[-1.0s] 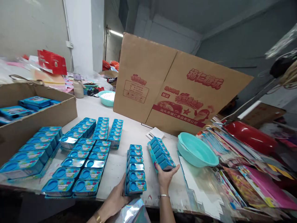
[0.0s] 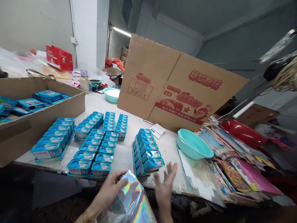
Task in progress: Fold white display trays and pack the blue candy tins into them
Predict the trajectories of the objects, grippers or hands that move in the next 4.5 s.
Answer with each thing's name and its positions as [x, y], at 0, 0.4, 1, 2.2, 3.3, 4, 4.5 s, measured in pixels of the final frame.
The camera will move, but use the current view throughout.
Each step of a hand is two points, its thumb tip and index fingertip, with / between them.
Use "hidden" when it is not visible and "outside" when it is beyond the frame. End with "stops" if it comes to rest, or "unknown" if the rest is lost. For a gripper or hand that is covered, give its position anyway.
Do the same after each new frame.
iridescent clear plastic bag: [130, 201] [150, 199] [163, 184] [146, 194] [150, 180] [149, 176] [149, 184]
left hand: [128, 176]/[130, 171] [144, 150]/[150, 147] [150, 167]/[148, 148] [146, 173]/[149, 166] [141, 163]/[146, 172] [147, 160]/[143, 171] [150, 161]/[145, 173]
right hand: [159, 170]/[177, 163] [175, 184]/[164, 167] [184, 191]/[178, 182] [150, 177]/[147, 172] [161, 161]/[161, 160] [159, 156]/[159, 155] [160, 156]/[159, 153]

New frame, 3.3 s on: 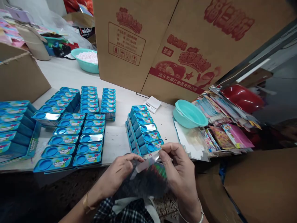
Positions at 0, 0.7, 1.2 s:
iridescent clear plastic bag: [148, 178] [147, 169] [147, 177]
left hand: [135, 160]/[143, 163] [143, 149]/[139, 161] [147, 147]/[142, 160]
right hand: [162, 152]/[162, 150] [159, 142]/[158, 141] [159, 141]/[157, 137]

